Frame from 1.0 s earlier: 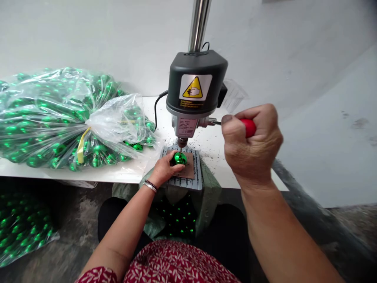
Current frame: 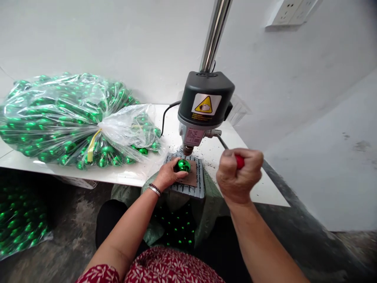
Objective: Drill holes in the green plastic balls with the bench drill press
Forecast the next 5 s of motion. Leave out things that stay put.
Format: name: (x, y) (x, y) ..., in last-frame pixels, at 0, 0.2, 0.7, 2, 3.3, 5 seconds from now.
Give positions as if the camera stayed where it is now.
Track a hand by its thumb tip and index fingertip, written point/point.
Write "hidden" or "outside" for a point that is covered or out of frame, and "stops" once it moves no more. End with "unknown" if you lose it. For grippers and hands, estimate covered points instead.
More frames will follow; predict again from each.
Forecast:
drill press feed lever with red knob: (238, 160) (257, 108) (258, 105) (257, 105) stops
shiny green plastic ball: (183, 166) (182, 168) (166, 228) hidden hidden hidden
shiny green plastic ball: (143, 151) (143, 151) hidden (171, 170) (178, 163) (179, 163)
left hand: (186, 174)/(184, 162) (186, 176)/(183, 165) (146, 153)/(150, 151) (174, 175)/(174, 162) (181, 166)/(178, 156) (184, 168)/(181, 157)
right hand: (227, 149)/(230, 153) (235, 102)/(241, 115) (236, 98)/(243, 107) (241, 91)/(246, 109) (237, 94)/(250, 108) (235, 91)/(250, 108)

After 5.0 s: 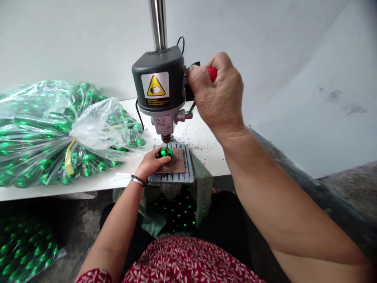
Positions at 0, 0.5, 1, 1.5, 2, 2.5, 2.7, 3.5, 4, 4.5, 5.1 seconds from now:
drill press feed lever with red knob: (211, 75) (212, 76) (215, 97) (213, 120) (210, 132) (208, 142) (207, 144) (217, 80) stops
shiny green plastic ball: (166, 154) (167, 157) (166, 156) (166, 156) (166, 158) (164, 158) (164, 158) (163, 172) (164, 222) hidden hidden
shiny green plastic ball: hidden hidden hidden hidden hidden hidden hidden hidden hidden (129, 151) (156, 159)
left hand: (170, 158)/(167, 148) (173, 163)/(169, 149) (173, 164)/(170, 151) (173, 164)/(168, 149) (173, 164)/(170, 151) (173, 164)/(171, 153) (173, 164)/(171, 154) (172, 182)/(170, 161) (128, 154)/(134, 150) (131, 156)/(127, 150) (157, 159)/(156, 153)
right hand: (188, 66)/(207, 80) (190, 67)/(203, 83) (191, 90)/(203, 99) (192, 111)/(203, 118) (193, 123)/(201, 128) (193, 134)/(199, 136) (193, 140)/(197, 141) (192, 71)/(207, 87) (194, 73)/(206, 85) (194, 73)/(204, 85) (191, 70)/(205, 87)

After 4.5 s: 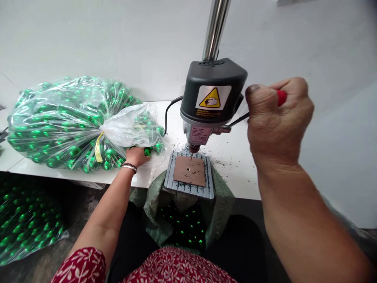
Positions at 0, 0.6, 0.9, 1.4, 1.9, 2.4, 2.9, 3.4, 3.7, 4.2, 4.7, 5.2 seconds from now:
drill press feed lever with red knob: (280, 97) (278, 98) (278, 97) (278, 97) (279, 99) (270, 136) (259, 155) (251, 164) (253, 162) (274, 122) stops
shiny green plastic ball: (147, 152) (176, 166) (182, 164) (185, 163) (189, 165) (190, 166) (190, 166) (190, 165) (190, 166) (189, 189) hidden hidden
shiny green plastic ball: hidden (150, 152) (150, 152) (150, 152) (150, 152) (150, 152) (150, 152) (150, 152) (150, 152) (150, 152) (153, 151) (173, 169)
left hand: (148, 157)/(145, 150) (179, 166)/(176, 159) (187, 166)/(182, 157) (189, 166)/(185, 157) (193, 173)/(188, 157) (194, 173)/(188, 158) (194, 174)/(190, 159) (194, 174)/(190, 158) (194, 174)/(190, 159) (178, 175)/(179, 161) (153, 156)/(152, 151) (177, 175)/(174, 159)
right hand: (250, 87)/(261, 101) (250, 84)/(261, 103) (250, 83)/(263, 101) (248, 84)/(266, 100) (250, 88)/(263, 103) (248, 124)/(255, 134) (243, 143)/(244, 150) (236, 155)/(237, 157) (238, 150)/(241, 153) (248, 116)/(254, 120) stops

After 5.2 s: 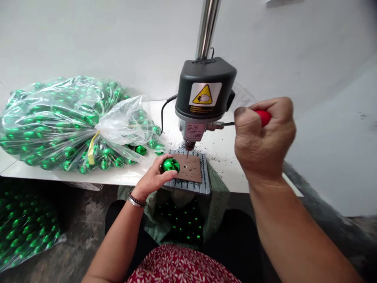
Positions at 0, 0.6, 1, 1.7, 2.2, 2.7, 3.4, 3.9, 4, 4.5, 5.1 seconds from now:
drill press feed lever with red knob: (262, 118) (260, 118) (261, 118) (260, 117) (257, 131) (251, 144) (247, 151) (265, 88) (265, 89) (267, 91) (268, 93)
shiny green plastic ball: (170, 167) (180, 171) (178, 163) (184, 161) (187, 163) (186, 163) (186, 163) (196, 186) (203, 199) hidden hidden
shiny green plastic ball: (160, 149) (160, 149) (160, 149) (160, 149) (160, 149) (160, 149) (160, 149) (160, 149) (160, 149) (162, 147) (175, 173)
left hand: (174, 172)/(171, 156) (178, 183)/(184, 165) (181, 164)/(180, 158) (188, 168)/(185, 155) (189, 170)/(187, 155) (190, 171)/(187, 156) (189, 171)/(186, 157) (177, 178)/(178, 168) (160, 163)/(164, 160) (161, 153)/(161, 143) (177, 181)/(177, 165)
right hand: (239, 109)/(247, 116) (241, 106)/(244, 115) (241, 106)/(243, 115) (240, 105)/(243, 116) (237, 118)/(243, 126) (235, 133)/(239, 138) (232, 140)/(234, 143) (240, 85)/(245, 97) (240, 84)/(244, 96) (243, 75)/(249, 98) (246, 85)/(253, 100)

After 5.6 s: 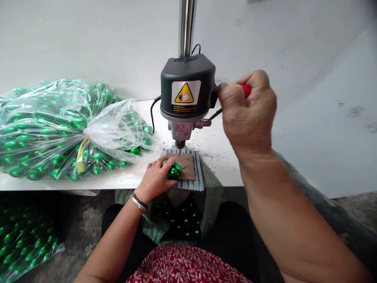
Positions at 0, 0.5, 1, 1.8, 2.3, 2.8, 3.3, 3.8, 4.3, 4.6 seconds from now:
drill press feed lever with red knob: (245, 91) (245, 91) (240, 72) stops
shiny green plastic ball: (174, 170) (171, 171) (170, 161) (174, 160) (176, 161) (178, 163) (177, 159) (175, 157) (176, 159) (178, 161)
left hand: (173, 180)/(175, 160) (168, 181)/(174, 165) (175, 163)/(170, 157) (178, 162)/(173, 156) unknown
right hand: (225, 80)/(232, 95) (224, 83)/(234, 96) (222, 69)/(236, 80) stops

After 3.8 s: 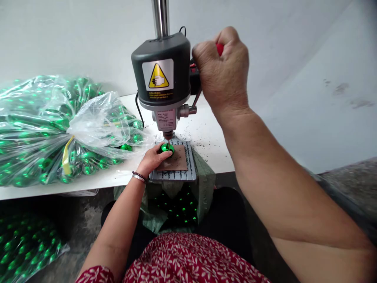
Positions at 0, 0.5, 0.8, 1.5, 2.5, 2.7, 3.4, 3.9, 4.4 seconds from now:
drill press feed lever with red knob: (219, 50) (219, 50) (219, 49) (225, 78) (218, 128) (216, 134) (225, 65) stops
shiny green plastic ball: (167, 149) (168, 151) (170, 153) (171, 153) (171, 154) (172, 154) (173, 178) hidden hidden
shiny green plastic ball: hidden hidden hidden hidden hidden hidden hidden (128, 149) (157, 164)
left hand: (170, 152)/(169, 144) (171, 155)/(168, 145) (173, 159)/(170, 147) (175, 160)/(171, 147) (175, 161)/(171, 148) (175, 161)/(171, 149) (168, 181)/(167, 161) (128, 152)/(129, 146) (157, 172)/(157, 155)
right hand: (201, 46)/(217, 56) (200, 46)/(217, 56) (200, 46)/(217, 57) (205, 72)/(217, 84) (203, 119)/(206, 124) (201, 129)/(204, 131) (202, 63)/(209, 73) stops

